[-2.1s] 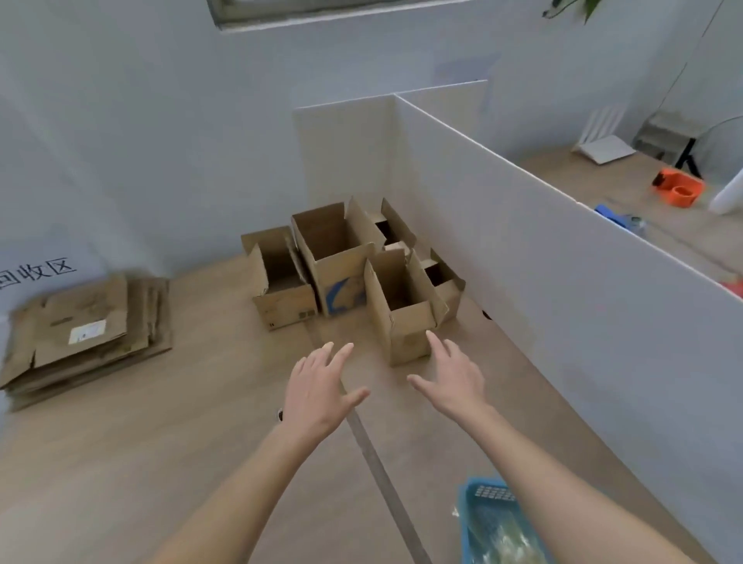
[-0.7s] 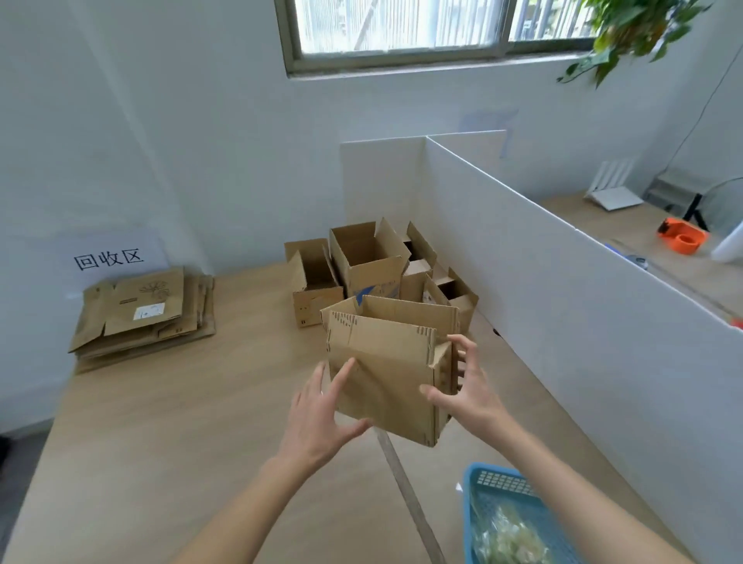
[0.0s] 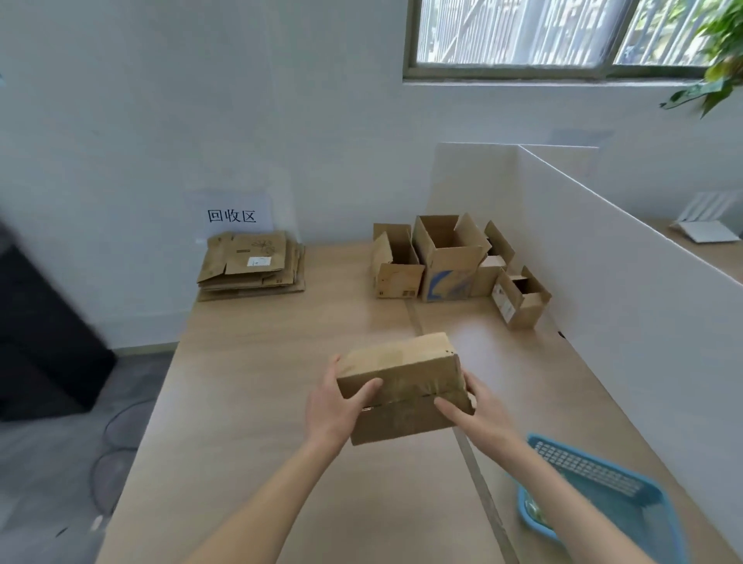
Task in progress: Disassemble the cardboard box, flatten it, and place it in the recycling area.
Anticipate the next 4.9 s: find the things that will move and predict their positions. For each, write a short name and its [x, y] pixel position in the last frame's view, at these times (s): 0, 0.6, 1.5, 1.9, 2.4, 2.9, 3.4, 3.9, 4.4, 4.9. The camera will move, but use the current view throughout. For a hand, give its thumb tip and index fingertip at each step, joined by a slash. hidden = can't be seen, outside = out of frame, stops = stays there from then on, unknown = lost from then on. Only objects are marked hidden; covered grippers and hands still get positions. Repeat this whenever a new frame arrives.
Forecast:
small cardboard box with shipping label: [402, 387] [392, 457] [378, 435] [378, 432] [378, 434] [379, 433] [394, 431] [406, 434] [424, 452] [428, 444]
strip of clear packing tape: hidden hidden [412, 409] [412, 409] [412, 409] [419, 403] [403, 412] [419, 425] [430, 422] [441, 418]
left hand: [380, 379]/[342, 353] [396, 467]/[376, 386] [418, 446]/[408, 385] [420, 444]/[407, 384] [419, 446]/[406, 385] [426, 445]/[408, 382] [412, 416]/[371, 379] [420, 422]/[387, 380] [428, 438]/[407, 395] [436, 455]/[418, 408]
right hand: [434, 400]/[444, 369] [415, 450]/[426, 447] [431, 429]/[433, 406] [427, 421]/[428, 398] [434, 412]/[429, 408] [432, 395]/[434, 395] [431, 417]/[433, 418] [442, 459]/[429, 445] [439, 400]/[441, 399] [456, 383]/[457, 385]

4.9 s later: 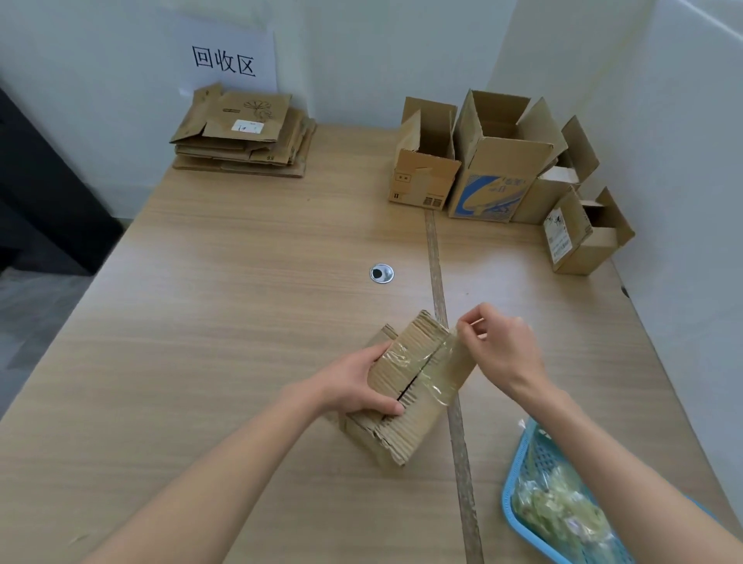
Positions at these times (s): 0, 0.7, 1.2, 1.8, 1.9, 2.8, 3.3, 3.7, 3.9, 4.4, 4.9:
small cardboard box with shipping label: [409, 390] [409, 363] [418, 356] [409, 356] [407, 354] [417, 357] stops
strip of clear packing tape: [427, 366] [433, 342] [427, 345] [424, 345] [422, 342] [418, 352] stops
left hand: [405, 414]/[401, 346] [423, 403]/[399, 319] [413, 393]/[397, 308] [410, 402]/[398, 317] [410, 399]/[396, 314] stops
right hand: [462, 325]/[463, 328] [473, 335]/[468, 307] [405, 384]/[426, 368] [437, 359]/[440, 362] [432, 356]/[437, 360] [426, 387]/[431, 384] [428, 389]/[431, 388] [432, 392]/[435, 387] [428, 401]/[439, 382] [429, 392]/[439, 392] [463, 383]/[467, 381]

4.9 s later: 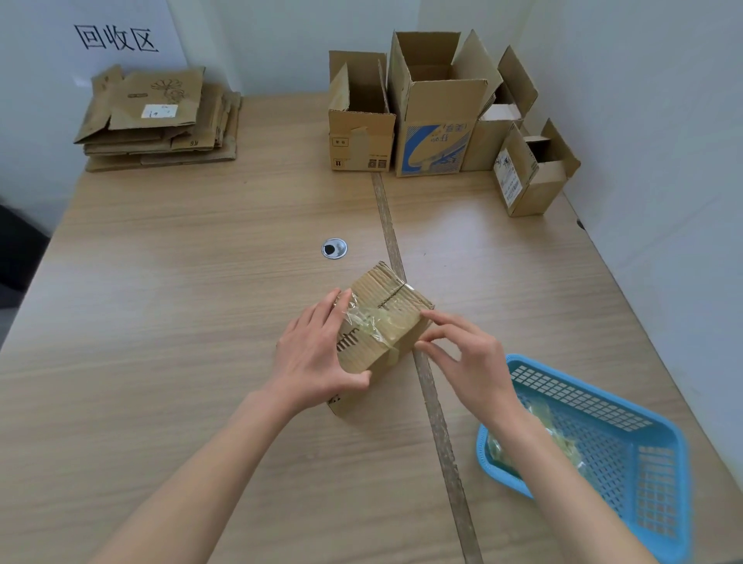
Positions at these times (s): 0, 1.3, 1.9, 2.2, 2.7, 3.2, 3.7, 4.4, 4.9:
small cardboard box with shipping label: [369, 331] [373, 349] [378, 350] [387, 346] [381, 338] [384, 337] stops
strip of clear packing tape: [374, 323] [379, 321] [385, 290] [409, 274] [453, 292] [454, 297] [434, 298] [444, 299] [523, 382]
left hand: [373, 375]/[347, 286] [378, 392]/[369, 299] [377, 397]/[360, 291] [376, 396]/[367, 299] [375, 383]/[360, 291] [377, 385]/[361, 293] [378, 386]/[363, 294] [394, 374]/[368, 295] [395, 370]/[370, 294]
right hand: [420, 347]/[424, 344] [393, 328]/[399, 328] [397, 294]/[411, 299] [420, 280]/[426, 286] [469, 299]/[467, 281] [457, 300]/[463, 285] [449, 312]/[433, 309] [450, 307]/[448, 301] [540, 408]/[533, 384]

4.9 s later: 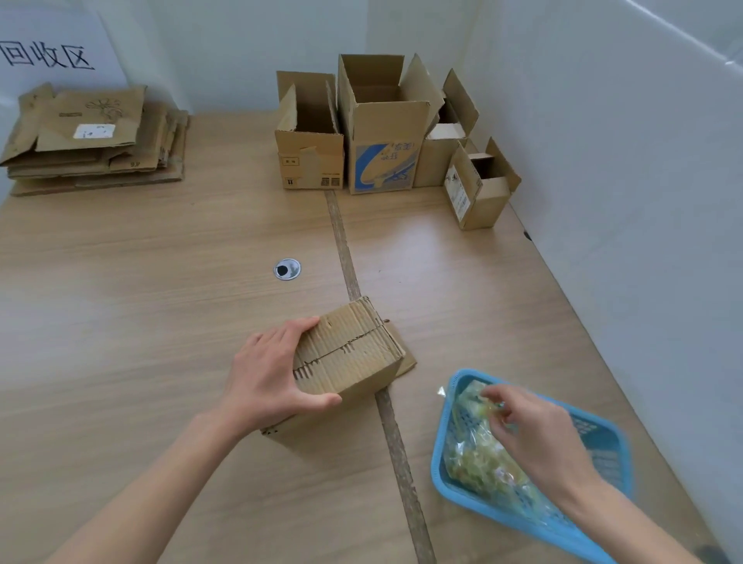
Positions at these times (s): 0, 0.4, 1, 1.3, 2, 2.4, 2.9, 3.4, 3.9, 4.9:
small cardboard box with shipping label: [337, 361] [343, 366] [337, 364] [332, 365] [327, 378] [315, 317] [319, 346] [323, 337] [363, 351] [321, 406]
strip of clear packing tape: [474, 399] [473, 450] hidden hidden hidden hidden hidden hidden hidden hidden
left hand: [342, 399]/[318, 319] [346, 399]/[320, 320] [345, 400]/[320, 317] [339, 382]/[320, 315] [326, 384]/[289, 312] [258, 302]/[221, 255] [237, 436]/[270, 381] [218, 333]/[240, 312] [308, 319]/[278, 268] [288, 363]/[263, 330]
right hand: [491, 424]/[483, 400] [493, 461]/[481, 434] [458, 463]/[470, 412] [376, 397]/[378, 343] [353, 381]/[380, 352] [372, 278]/[390, 219] [370, 340]/[387, 337] [379, 337]/[366, 313] [418, 314]/[399, 286] [386, 360]/[385, 329]

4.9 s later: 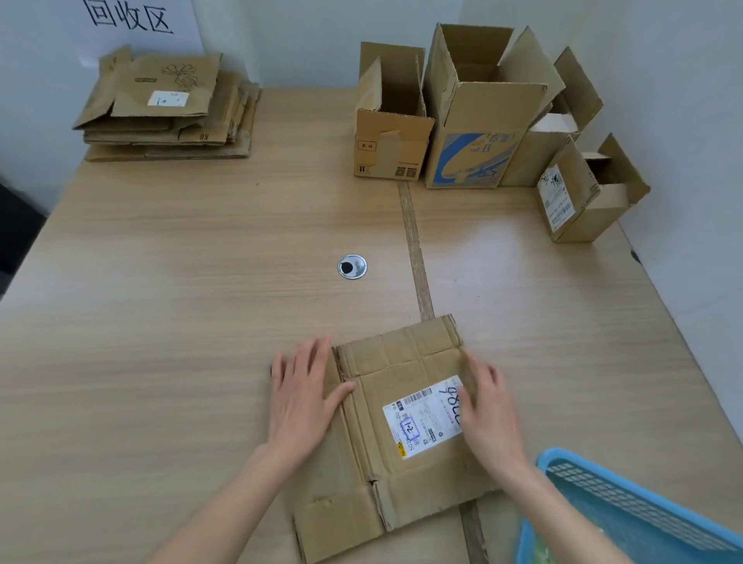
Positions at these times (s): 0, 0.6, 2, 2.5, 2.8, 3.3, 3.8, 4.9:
small cardboard box with shipping label: [383, 433] [385, 435] [360, 427] [1, 392] hidden hidden hidden hidden
left hand: [351, 378]/[324, 334] [373, 404]/[353, 356] [303, 464]/[246, 390] outside unknown
right hand: [462, 390]/[463, 352] [394, 412]/[399, 366] [389, 451]/[431, 374] [159, 434]/[261, 323] outside unknown

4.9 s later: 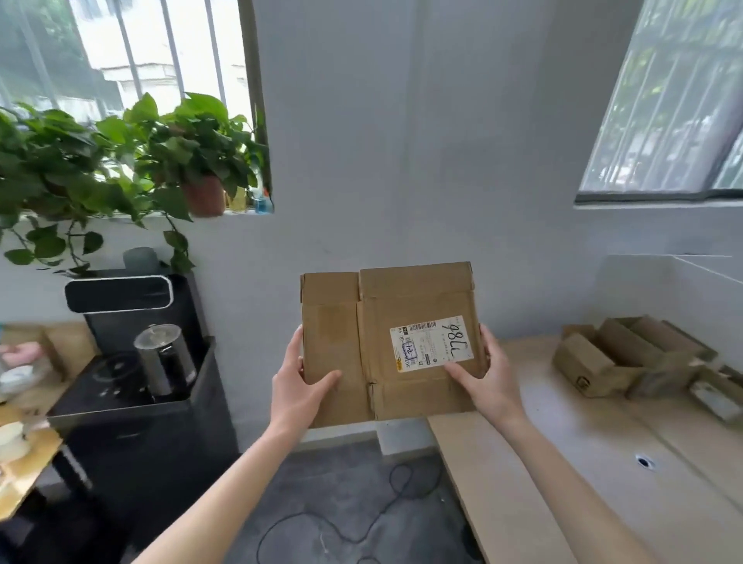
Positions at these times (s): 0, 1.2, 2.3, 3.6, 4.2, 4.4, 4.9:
small cardboard box with shipping label: [389, 343] [457, 361] [463, 358] stops
left hand: [340, 373]/[303, 323] [440, 368]/[421, 350] [450, 331]/[436, 317] outside outside outside outside
right hand: [442, 364]/[476, 326] [487, 363]/[498, 353] [491, 333]/[497, 318] outside outside outside outside

